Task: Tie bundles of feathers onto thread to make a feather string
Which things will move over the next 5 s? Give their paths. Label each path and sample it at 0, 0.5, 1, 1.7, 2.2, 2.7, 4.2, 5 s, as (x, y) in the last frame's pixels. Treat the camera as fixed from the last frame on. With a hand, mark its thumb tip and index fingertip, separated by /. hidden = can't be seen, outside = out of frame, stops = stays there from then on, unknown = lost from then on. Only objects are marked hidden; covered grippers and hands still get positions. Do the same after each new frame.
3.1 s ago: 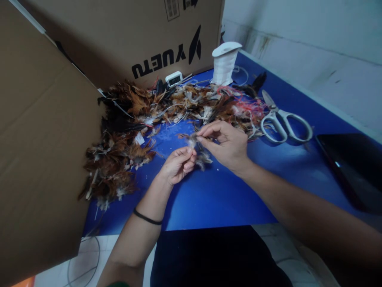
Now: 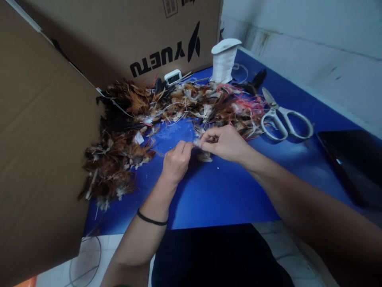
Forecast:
small brown and white feather bundle: (199, 140) (200, 141) (184, 134) (173, 128) (174, 129) (176, 129) (190, 138) (193, 139)
left hand: (190, 148)/(193, 149) (191, 148)/(194, 149) (182, 139)/(183, 144) (177, 136)/(177, 141) (178, 137)/(178, 142) (180, 138)/(180, 143) (195, 147)/(194, 150) (197, 151)/(195, 154)
right hand: (202, 145)/(200, 146) (203, 144)/(201, 147) (205, 133)/(205, 138) (208, 154)/(209, 154) (205, 146)/(205, 147) (200, 147)/(202, 150) (202, 140)/(198, 134) (201, 142)/(201, 140)

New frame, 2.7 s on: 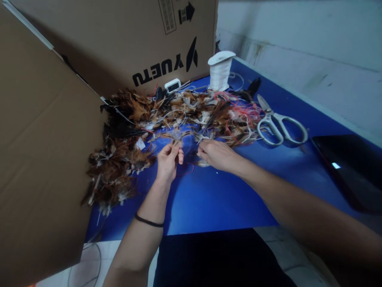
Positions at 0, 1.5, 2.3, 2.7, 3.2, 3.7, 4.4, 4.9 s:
small brown and white feather bundle: (176, 136) (189, 144) (192, 145) (191, 144) (186, 141) (175, 136) (182, 139) (188, 140)
single pale tan feather: (203, 164) (203, 164) (203, 164) (203, 164) (203, 164) (203, 164) (201, 149) (194, 146)
left hand: (180, 144)/(180, 148) (194, 152)/(193, 155) (196, 157)/(195, 159) (195, 153)/(192, 159) (184, 146)/(184, 152) (176, 142)/(176, 147) (184, 145)/(184, 150) (188, 146)/(190, 154)
right hand: (200, 152)/(201, 155) (200, 145)/(196, 140) (200, 148)/(200, 146) (200, 147)/(198, 142) (203, 149)/(200, 146) (213, 162)/(212, 166) (194, 143)/(198, 141) (191, 147)/(194, 145)

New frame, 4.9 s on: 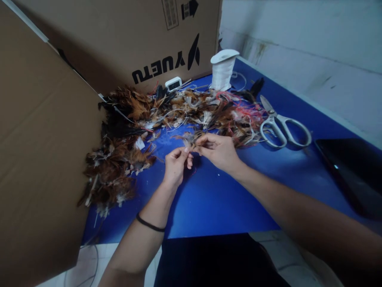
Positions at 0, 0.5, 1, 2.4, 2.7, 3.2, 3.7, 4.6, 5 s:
small brown and white feather bundle: (189, 141) (190, 140) (166, 135) (159, 137) (174, 139) (189, 146) (187, 145) (197, 143) (196, 147)
short red thread: (191, 167) (191, 167) (191, 167) (184, 157) (190, 153) hidden hidden hidden hidden
left hand: (190, 147)/(191, 155) (190, 148)/(191, 154) (169, 140)/(169, 145) (164, 142)/(164, 148) (175, 144)/(176, 149) (186, 149)/(189, 155) (181, 149)/(185, 155) (189, 148)/(192, 153) (186, 155)/(192, 159)
right hand: (192, 148)/(196, 146) (192, 149)/(194, 147) (203, 144)/(200, 144) (189, 161)/(191, 166) (193, 152)/(194, 151) (190, 155)/(197, 152) (195, 155)/(196, 159) (197, 150)/(200, 154) (197, 153)/(198, 158)

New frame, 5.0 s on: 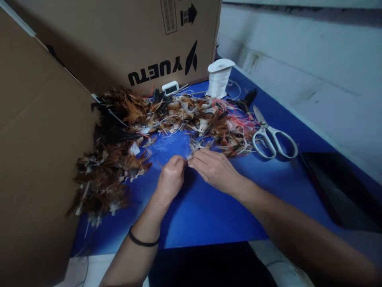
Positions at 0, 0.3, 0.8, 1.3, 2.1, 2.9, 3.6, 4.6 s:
small brown and white feather bundle: (192, 156) (202, 171) (192, 151) (203, 167) (193, 150) (194, 152) (194, 153) (193, 155)
left hand: (182, 164)/(188, 167) (191, 169)/(195, 175) (183, 160)/(186, 163) (192, 169)/(196, 172) (183, 160)/(187, 159) (184, 159)/(185, 159) (188, 163)/(190, 163) (186, 164)/(187, 163)
right hand: (193, 163)/(194, 167) (195, 159)/(197, 164) (191, 161)/(191, 165) (194, 160)/(197, 165) (188, 159)/(191, 161) (191, 157)/(198, 157) (190, 161)/(196, 160) (191, 166)/(195, 166)

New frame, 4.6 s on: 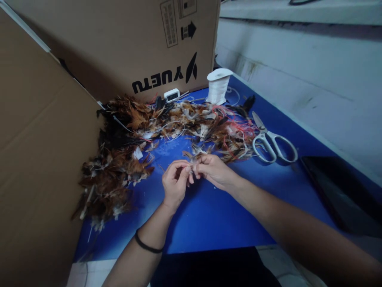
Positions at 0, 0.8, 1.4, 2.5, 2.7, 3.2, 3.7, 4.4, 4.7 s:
small brown and white feather bundle: (195, 159) (193, 163) (190, 165) stops
right hand: (193, 170)/(197, 170) (199, 163)/(197, 167) (197, 167)/(196, 170) (196, 171)/(189, 169) (195, 169)/(193, 172) (199, 168)/(195, 168) (197, 166)/(195, 170) (196, 171)/(194, 175) (197, 165)/(191, 166)

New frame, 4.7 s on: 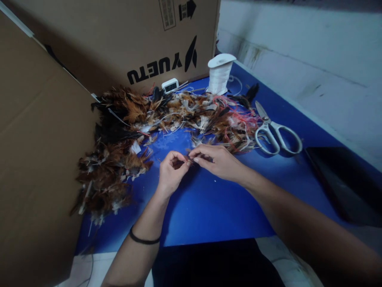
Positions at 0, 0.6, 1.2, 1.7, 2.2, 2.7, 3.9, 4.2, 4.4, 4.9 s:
small brown and white feather bundle: (191, 160) (199, 170) (199, 170) (198, 169) (195, 170) (201, 167) (181, 148) (173, 144) (173, 144) (140, 150)
left hand: (192, 163)/(183, 161) (190, 162)/(184, 160) (191, 161)/(181, 157) (189, 158)/(178, 155) (185, 157)/(173, 155) (191, 163)/(196, 157) (184, 155)/(184, 156) (176, 151)/(177, 154) (174, 151)/(176, 155) (140, 161)/(140, 159)
right hand: (196, 158)/(190, 159) (190, 163)/(192, 164) (191, 163)/(194, 164) (193, 163)/(194, 164) (197, 168)/(198, 169) (198, 163)/(201, 164) (192, 157)/(194, 153) (197, 155)/(195, 152) (196, 158)/(193, 157) (196, 160)/(193, 161)

